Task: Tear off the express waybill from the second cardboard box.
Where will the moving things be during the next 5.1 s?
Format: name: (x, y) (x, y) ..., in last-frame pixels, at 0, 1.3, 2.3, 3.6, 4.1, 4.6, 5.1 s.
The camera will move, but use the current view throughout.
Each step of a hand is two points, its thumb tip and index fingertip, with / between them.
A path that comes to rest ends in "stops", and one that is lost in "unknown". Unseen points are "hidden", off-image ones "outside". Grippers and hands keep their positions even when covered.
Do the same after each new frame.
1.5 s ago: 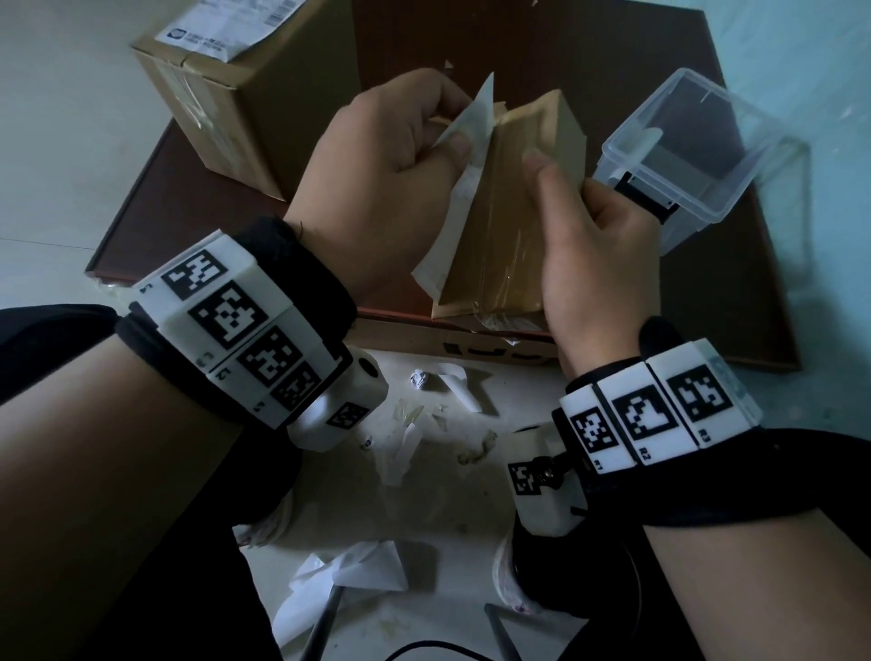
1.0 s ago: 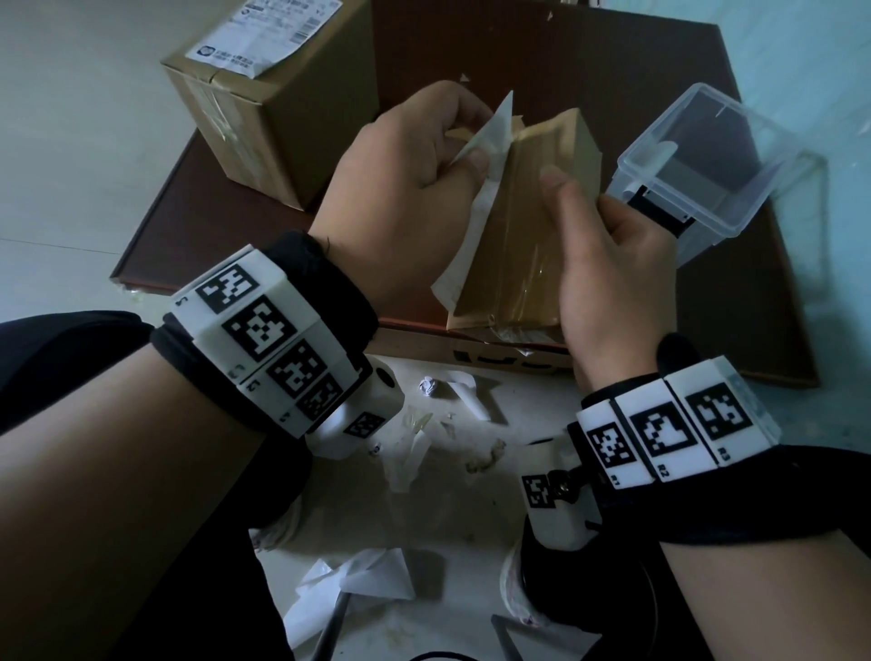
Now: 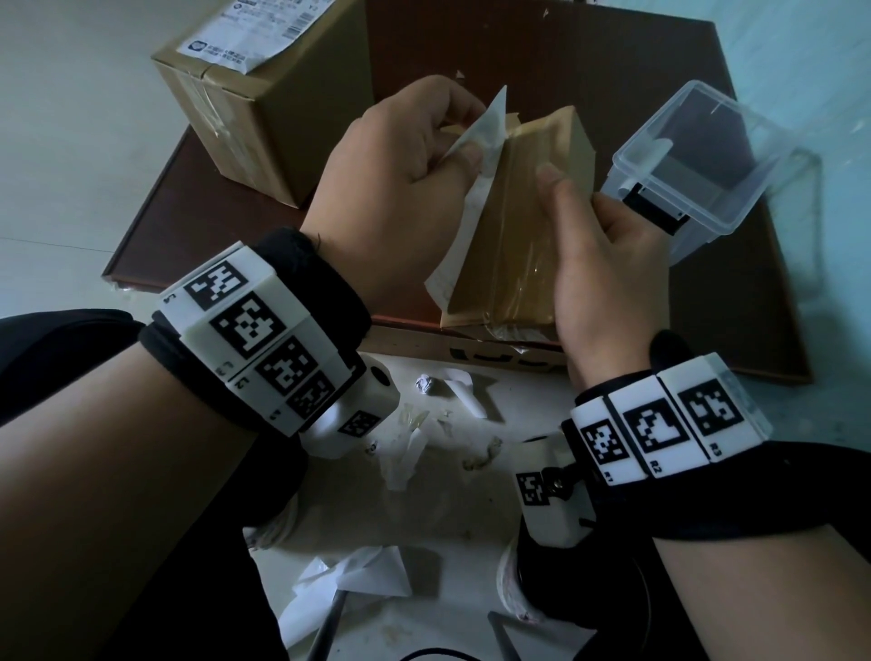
left hand: (472, 139)/(485, 130) (472, 139)/(480, 123) (469, 136)/(481, 117) stops
right hand: (549, 170)/(526, 202) (552, 170)/(528, 213) (552, 167)/(527, 215) (552, 168)/(528, 211) (550, 170)/(536, 225) (553, 170)/(527, 217) (555, 170)/(528, 207)

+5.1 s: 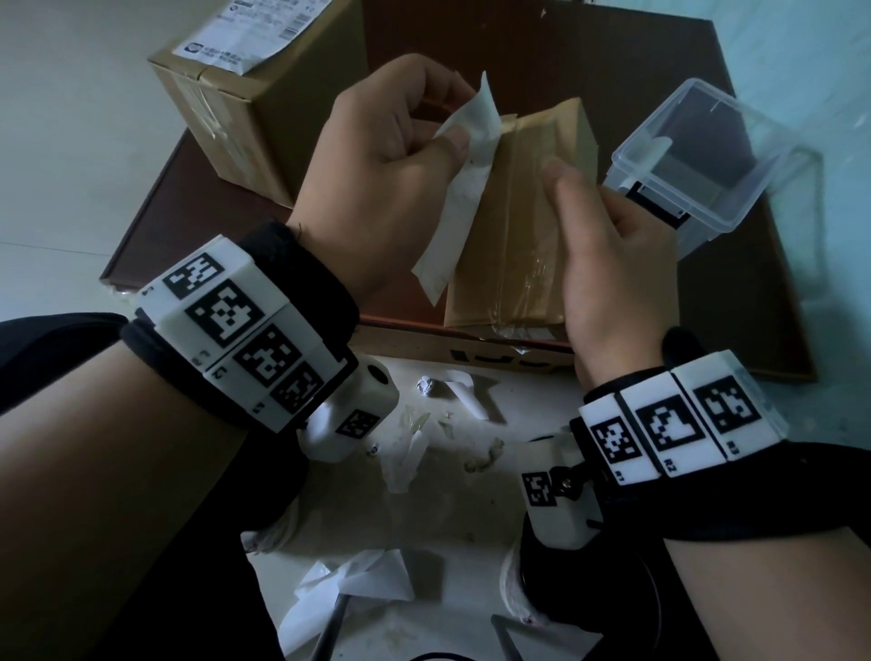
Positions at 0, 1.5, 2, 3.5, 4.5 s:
white paper express waybill: (463, 187) (464, 177) (466, 183) (460, 168) (458, 167)
left hand: (461, 133)/(476, 112) (450, 121)/(458, 109) (460, 111)/(458, 130) (440, 104)/(448, 134) (442, 105)/(450, 136)
right hand: (554, 169)/(527, 207) (565, 161)/(535, 188) stops

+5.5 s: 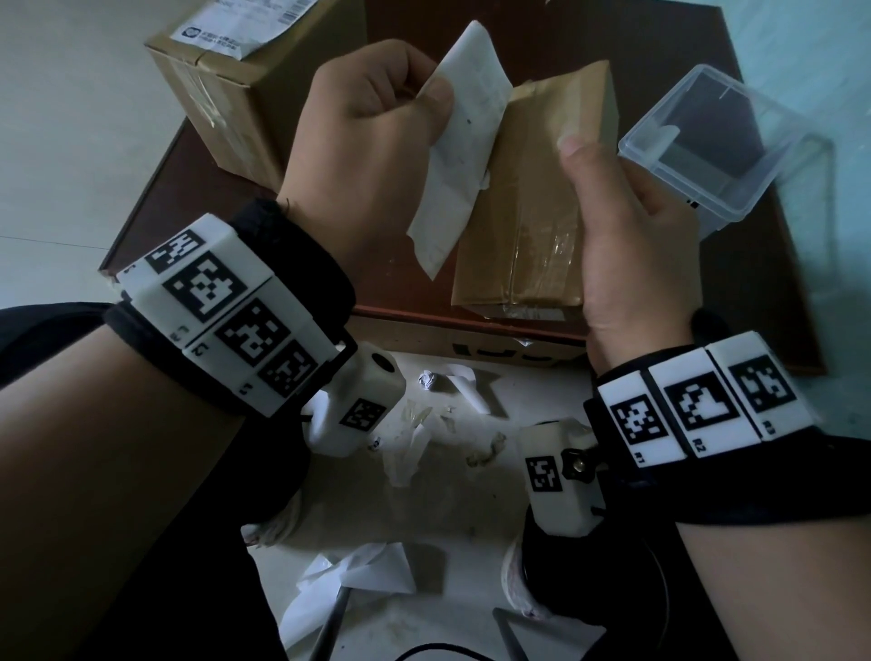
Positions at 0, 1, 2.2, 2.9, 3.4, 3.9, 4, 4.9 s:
white paper express waybill: (461, 147) (459, 146) (453, 141) (449, 137) (449, 132) (447, 127) (446, 126) (442, 132)
left hand: (440, 83)/(454, 112) (438, 81)/(449, 110) (433, 77)/(451, 99) (428, 86)/(452, 101) (425, 76)/(443, 95) (417, 77)/(438, 89) (417, 77)/(437, 87) (406, 81)/(427, 91)
right hand: (575, 142)/(551, 163) (579, 141)/(552, 161) (576, 139)/(548, 160) (578, 135)/(550, 155) (583, 137)/(557, 153) (582, 132)/(555, 152) (584, 131)/(558, 148) (587, 135)/(563, 176)

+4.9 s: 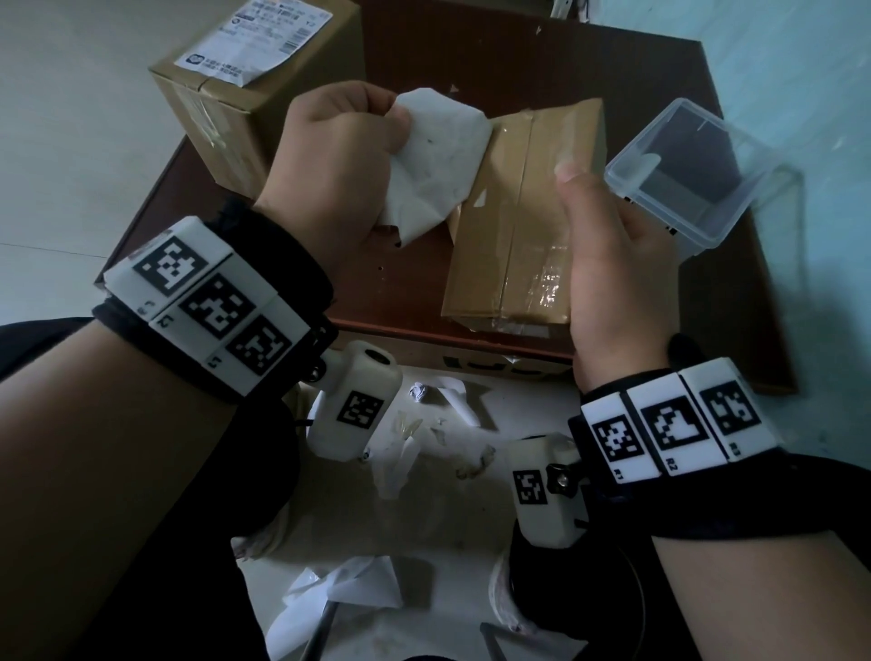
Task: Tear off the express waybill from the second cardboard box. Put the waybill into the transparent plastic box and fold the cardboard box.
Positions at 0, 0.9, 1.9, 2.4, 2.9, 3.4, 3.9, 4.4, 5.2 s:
white paper express waybill: (433, 161) (427, 160) (389, 122) (411, 117) (377, 99) (368, 68) (390, 95) (422, 134) (482, 164)
small taped brown cardboard box: (525, 217) (521, 215) (539, 212) (488, 201) (433, 218) (408, 237) (414, 247) (421, 242) (421, 242)
left hand: (400, 113)/(419, 123) (391, 112)/(417, 115) (353, 74)/(382, 86) (371, 66)/(394, 102) (336, 40)/(393, 96) (356, 66)/(375, 127) (403, 94)/(388, 140) (493, 174)/(410, 131) (452, 188)/(446, 139)
right hand: (568, 168)/(546, 206) (567, 162)/(640, 135) (593, 153)/(630, 135) (540, 147)/(560, 142) (479, 181)/(490, 160) (428, 220)/(421, 189) (435, 213)/(459, 204) (492, 124)/(447, 190) (523, 177)/(534, 152)

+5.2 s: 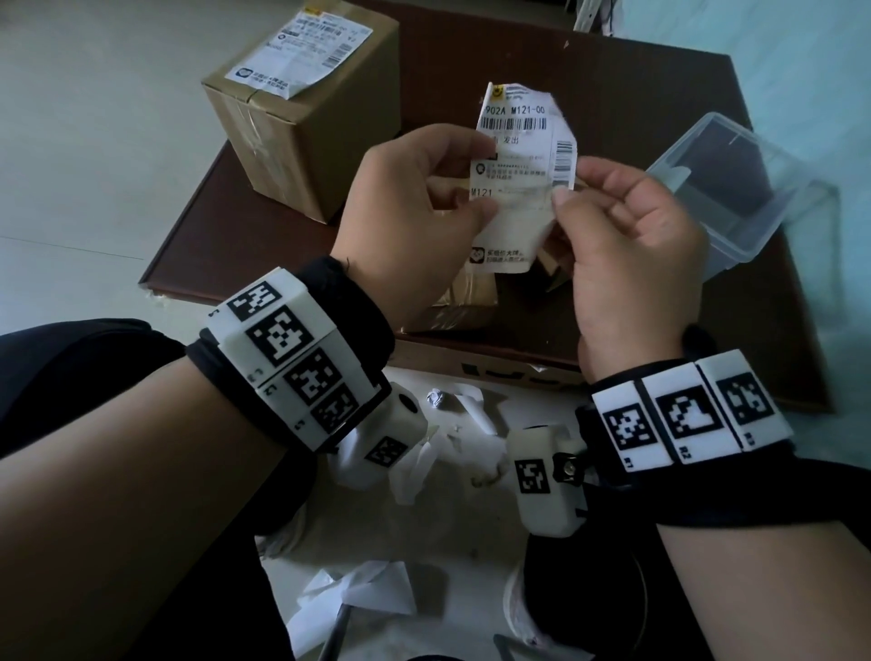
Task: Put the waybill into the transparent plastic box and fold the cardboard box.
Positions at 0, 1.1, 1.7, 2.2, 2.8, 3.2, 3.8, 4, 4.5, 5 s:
white paper express waybill: (520, 177) (536, 155) (637, 186) (796, 164) (756, 166) (735, 198) (699, 220) (700, 214) (693, 211) (693, 211)
left hand: (489, 200)/(485, 153) (548, 197)/(516, 96) (612, 216)/(569, 139) (658, 209)/(645, 187) (683, 215)/(682, 202) (708, 225)/(713, 222) (681, 218)/(696, 216) (674, 213)/(689, 209) (673, 201)/(682, 201) (612, 167)/(623, 166)
right hand: (560, 191)/(572, 167) (572, 183)/(603, 153) (646, 193)/(671, 179) (792, 151)/(817, 161) (752, 156)/(777, 155) (736, 189)/(761, 175) (735, 199)/(724, 211) (739, 190)/(734, 215) (770, 169)/(752, 182) (679, 134)/(672, 133)

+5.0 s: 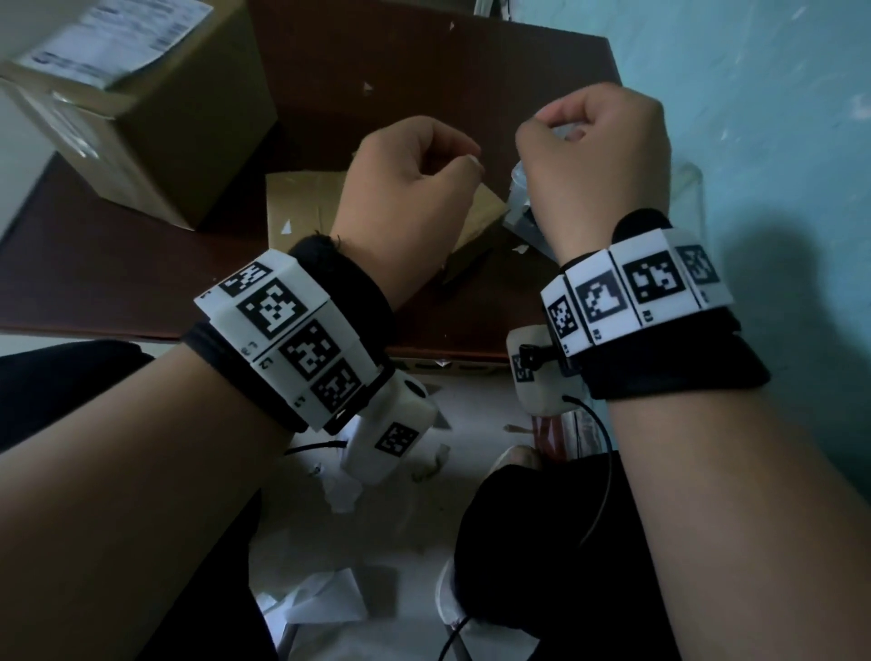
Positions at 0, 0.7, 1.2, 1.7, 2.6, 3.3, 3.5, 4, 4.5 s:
small taped brown cardboard box: (308, 225) (308, 225) (309, 251) (326, 222) (361, 171) (371, 184) (347, 189) (376, 180) (376, 183)
left hand: (470, 155)/(483, 153) (307, 123)/(332, 115) (265, 166)/(269, 160) (285, 212)/(299, 230) (307, 145)/(335, 130) (339, 170)/(361, 190) (314, 142)/(344, 204) (350, 166)/(357, 186) (353, 179)/(359, 196)
right hand: (536, 118)/(530, 117) (342, 98)/(344, 80) (292, 205)/(317, 144) (284, 210)/(368, 166) (297, 229)/(402, 104) (316, 232)/(418, 122) (306, 249)/(399, 110) (369, 141)/(405, 113) (371, 133)/(415, 107)

